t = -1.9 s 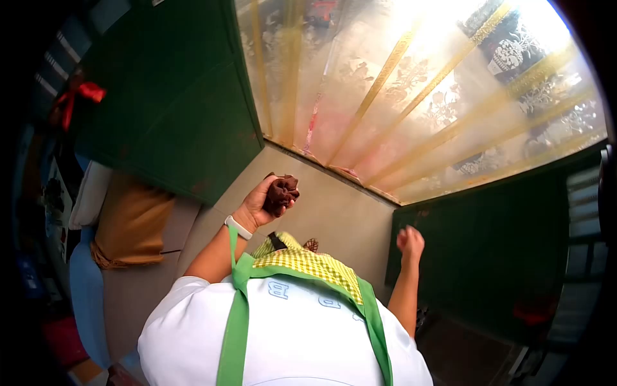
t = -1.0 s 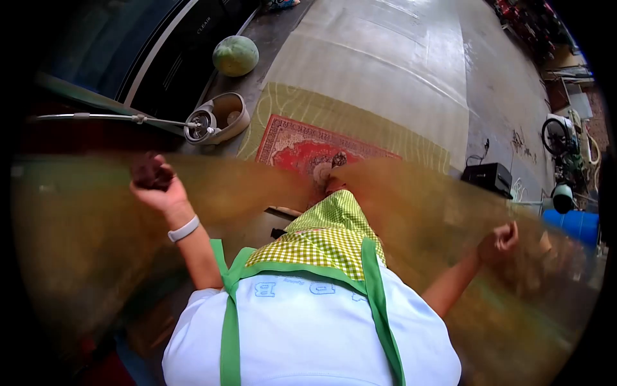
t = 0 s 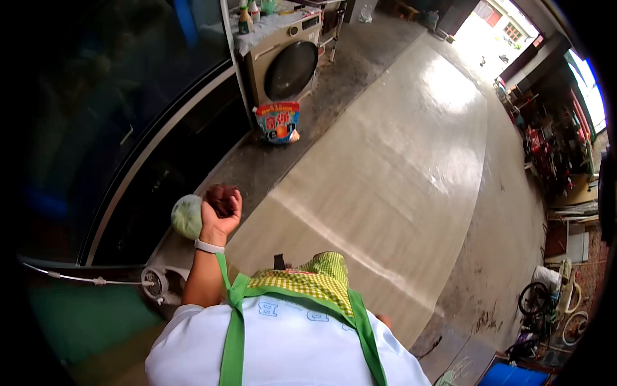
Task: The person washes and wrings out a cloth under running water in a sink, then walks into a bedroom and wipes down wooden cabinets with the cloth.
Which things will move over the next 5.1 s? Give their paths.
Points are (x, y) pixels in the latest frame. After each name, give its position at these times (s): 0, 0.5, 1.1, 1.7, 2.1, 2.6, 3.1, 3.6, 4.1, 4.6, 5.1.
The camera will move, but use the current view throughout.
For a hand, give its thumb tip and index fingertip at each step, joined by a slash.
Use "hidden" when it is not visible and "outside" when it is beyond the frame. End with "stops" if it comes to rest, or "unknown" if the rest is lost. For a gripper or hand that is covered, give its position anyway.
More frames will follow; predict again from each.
dark brown cloth: (222, 200) (309, 60) outside outside outside stops
left hand: (214, 186)/(220, 184) (302, 54)/(308, 53) outside outside outside outside outside outside outside stops
right hand: (376, 307)/(376, 308) (423, 118)/(422, 120) (390, 35)/(389, 37) outside outside outside outside outside stops

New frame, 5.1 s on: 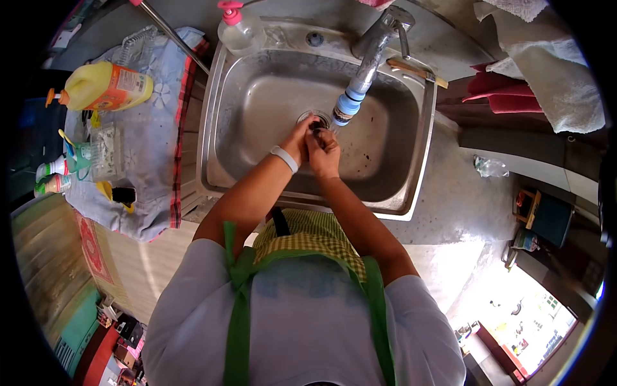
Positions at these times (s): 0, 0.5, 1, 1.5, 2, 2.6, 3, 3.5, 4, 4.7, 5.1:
dark brown cloth: (319, 132) (319, 133) (320, 142) (327, 132) (314, 125) (308, 133) (300, 142) (326, 148) (329, 142) (335, 147) (325, 143)
left hand: (315, 111)/(326, 117) (312, 107)/(325, 116) (318, 112)/(323, 120) (328, 124)/(321, 126) (281, 98)/(287, 103) (304, 120)/(310, 111) (281, 109)/(276, 102) (323, 120)/(334, 126) (320, 121)/(333, 124) (328, 128)/(337, 135) (320, 117)/(328, 129)
right hand: (316, 129)/(317, 129) (316, 125)/(320, 123) (326, 124)/(321, 122) (332, 120)/(321, 121) (343, 138)/(344, 130) (332, 140)/(336, 126) (333, 140)/(331, 134) (340, 149)/(337, 147) (334, 112)/(333, 116) (351, 118)/(345, 120) (329, 118)/(326, 118)

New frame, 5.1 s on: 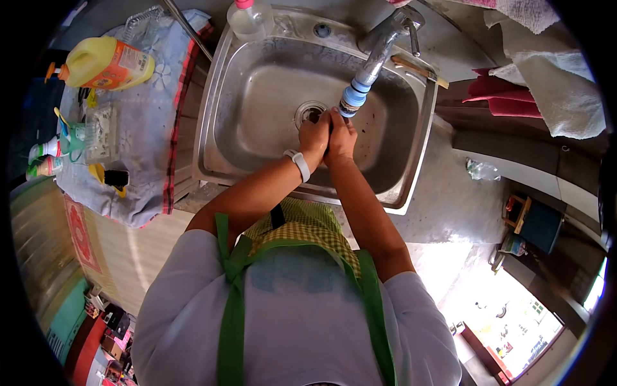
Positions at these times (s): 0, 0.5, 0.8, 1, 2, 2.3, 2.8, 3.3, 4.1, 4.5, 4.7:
dark brown cloth: (329, 133) (328, 133) (333, 161) (329, 130) (321, 123) (324, 128) (341, 137) (334, 134) (338, 139) (326, 136) (339, 130)
left hand: (325, 107)/(332, 120) (328, 127)/(330, 124) (337, 137)/(335, 133) (302, 100)/(299, 106) (324, 113)/(330, 109) (319, 111)/(323, 110) (330, 112)/(335, 120) (337, 108)/(347, 113) (340, 118)/(347, 122) (325, 114)/(334, 121) (331, 121)/(330, 123)
right hand: (335, 109)/(331, 109) (333, 120)/(326, 123) (334, 132)/(323, 135) (361, 120)/(354, 121) (347, 143)/(349, 138) (345, 128)/(340, 119) (356, 138)/(351, 127) (340, 110)/(341, 107) (350, 117)/(345, 111) (337, 120)/(331, 112) (346, 117)/(335, 116)

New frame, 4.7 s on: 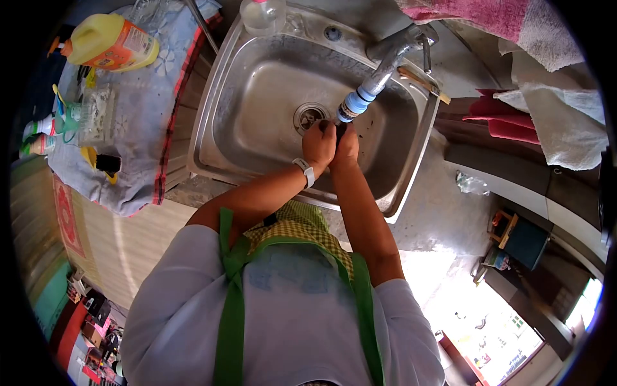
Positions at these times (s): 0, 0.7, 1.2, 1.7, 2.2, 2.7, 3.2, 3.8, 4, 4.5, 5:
dark brown cloth: (337, 130) (337, 149) (325, 122) (310, 108) (280, 84) (280, 84) (280, 84) (294, 91) (312, 123) (328, 124) (332, 126)
left hand: (332, 121)/(331, 123) (336, 143)/(340, 127) (304, 105)/(301, 114) (308, 88)/(311, 88) (319, 95)/(333, 102) (330, 104)/(339, 107) (336, 150)/(356, 143) (299, 103)/(299, 103) (317, 112)/(322, 109) (318, 98)/(315, 93) (332, 118)/(322, 116)
right hand: (347, 118)/(335, 116) (335, 131)/(323, 130) (345, 113)/(335, 110) (331, 113)/(327, 117) (338, 98)/(326, 96) (311, 113)/(309, 112) (313, 114)/(309, 116) (321, 131)/(321, 134) (334, 119)/(327, 117) (349, 125)/(351, 126) (322, 126)/(327, 120)

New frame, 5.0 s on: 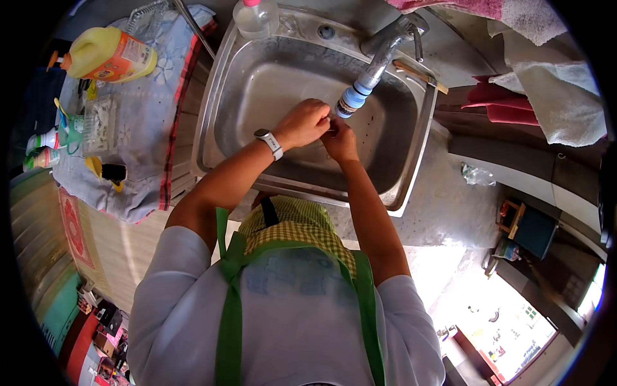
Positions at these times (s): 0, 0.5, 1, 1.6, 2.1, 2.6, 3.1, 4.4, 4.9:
dark brown cloth: (331, 124) (322, 126) (329, 131) (324, 127) (332, 139) (328, 135) (328, 127) (332, 135) (334, 138)
left hand: (329, 116)/(320, 115) (303, 104)/(304, 94) (331, 107)/(339, 116) (321, 106)/(332, 111) (337, 121)/(344, 124) (326, 109)/(333, 114) (330, 121)/(331, 119) (296, 116)/(298, 116) (330, 135)/(331, 137)
right hand: (321, 125)/(326, 119) (359, 118)/(349, 114) (338, 132)/(341, 127) (335, 116)/(331, 113) (344, 114)/(343, 115) (336, 115)/(327, 111) (331, 120)/(320, 119) (378, 132)/(384, 127) (344, 138)/(342, 131)

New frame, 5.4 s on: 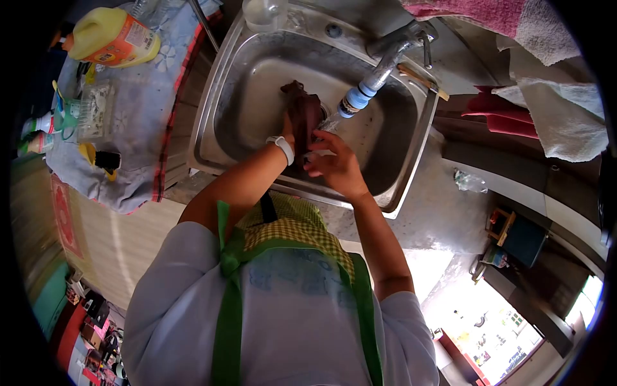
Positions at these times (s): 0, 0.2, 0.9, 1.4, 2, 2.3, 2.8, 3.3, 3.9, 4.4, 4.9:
dark brown cloth: (305, 118) (306, 117) (338, 130) (335, 136) (330, 132) (330, 129) (343, 131) (338, 154) (327, 127) (338, 134) (342, 140)
left hand: (321, 111)/(319, 114) (333, 123)/(323, 113) (330, 104)/(336, 112) (338, 114)/(349, 120) (341, 111)/(350, 117) (326, 107)/(338, 116) (341, 122)/(343, 120) (337, 144)/(338, 136) (300, 107)/(298, 111) (322, 108)/(332, 115) (341, 119)/(347, 129)
right hand: (315, 157)/(316, 136) (333, 131)/(340, 114) (362, 131)/(351, 118) (352, 114)/(347, 113) (344, 113)/(344, 107) (354, 118)/(342, 108) (352, 118)/(341, 119) (343, 133)/(330, 130) (353, 114)/(342, 109) (367, 121)/(355, 117) (354, 107)/(348, 109)

